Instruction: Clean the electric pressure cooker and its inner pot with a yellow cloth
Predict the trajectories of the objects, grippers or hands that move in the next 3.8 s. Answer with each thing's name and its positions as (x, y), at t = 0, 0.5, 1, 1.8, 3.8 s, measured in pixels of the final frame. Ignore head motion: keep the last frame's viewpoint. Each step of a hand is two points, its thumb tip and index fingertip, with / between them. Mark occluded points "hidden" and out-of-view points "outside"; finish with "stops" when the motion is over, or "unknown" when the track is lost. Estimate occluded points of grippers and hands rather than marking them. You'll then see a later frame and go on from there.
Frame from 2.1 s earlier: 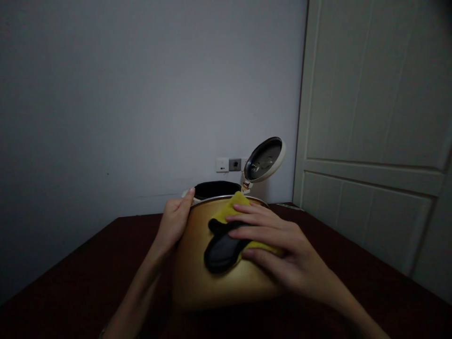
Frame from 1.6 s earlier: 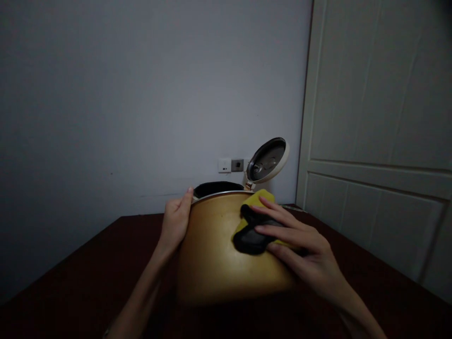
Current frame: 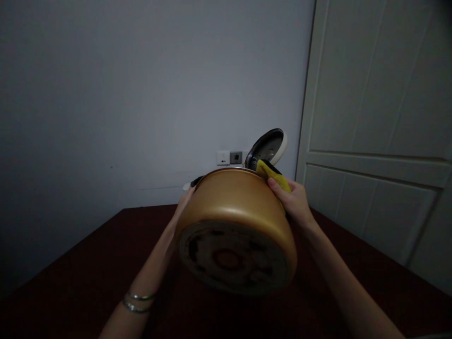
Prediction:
gold inner pot: (236, 232) (246, 244) (238, 246) (225, 248) (240, 279)
yellow and gray cloth: (273, 175) (241, 178) (270, 179) (218, 216) (282, 239)
right hand: (269, 180)/(266, 184) (238, 183)/(231, 181) (265, 183)/(258, 169) (212, 235)/(201, 226) (262, 231)/(262, 227)

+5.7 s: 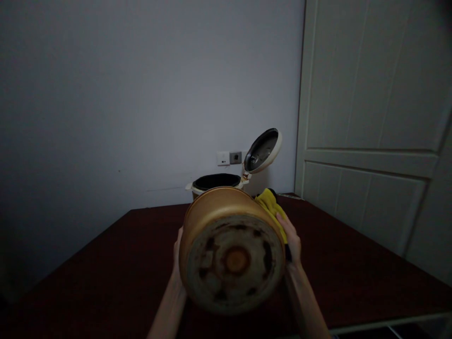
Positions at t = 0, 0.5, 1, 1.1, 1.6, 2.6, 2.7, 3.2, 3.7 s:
gold inner pot: (231, 250) (219, 248) (225, 226) (232, 222) (228, 229) (219, 231) (220, 230) (227, 228) (219, 221)
yellow and gray cloth: (273, 213) (278, 239) (280, 232) (282, 222) (279, 226) (257, 242) (254, 242) (235, 256) (228, 252)
right hand: (277, 213)/(269, 205) (277, 246)/(272, 235) (279, 234)/(278, 226) (283, 225)/(284, 216) (275, 236)/(278, 217) (246, 271)/(254, 239) (241, 270)/(243, 244) (222, 287)/(201, 280) (218, 289)/(195, 277)

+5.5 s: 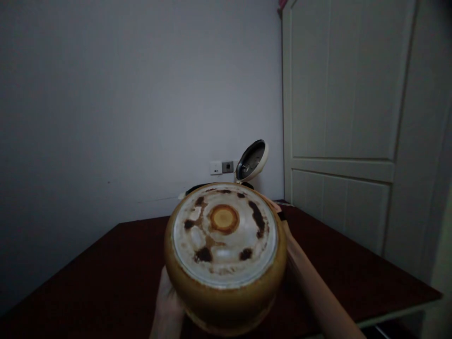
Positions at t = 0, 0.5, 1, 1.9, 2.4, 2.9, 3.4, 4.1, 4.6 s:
gold inner pot: (226, 256) (223, 253) (220, 249) (224, 260) (217, 255) (221, 269) (216, 260) (205, 250) (203, 262)
yellow and gray cloth: (281, 216) (272, 238) (253, 264) (210, 199) (259, 212) (208, 218) (208, 217) (219, 204) (217, 207)
right hand: (263, 197)/(251, 193) (272, 243)/(274, 220) (243, 294)/(226, 292) (201, 203)/(196, 204) (254, 201)/(248, 197) (205, 234)/(194, 227) (207, 234)/(195, 225) (215, 219)/(202, 211) (212, 223)/(198, 215)

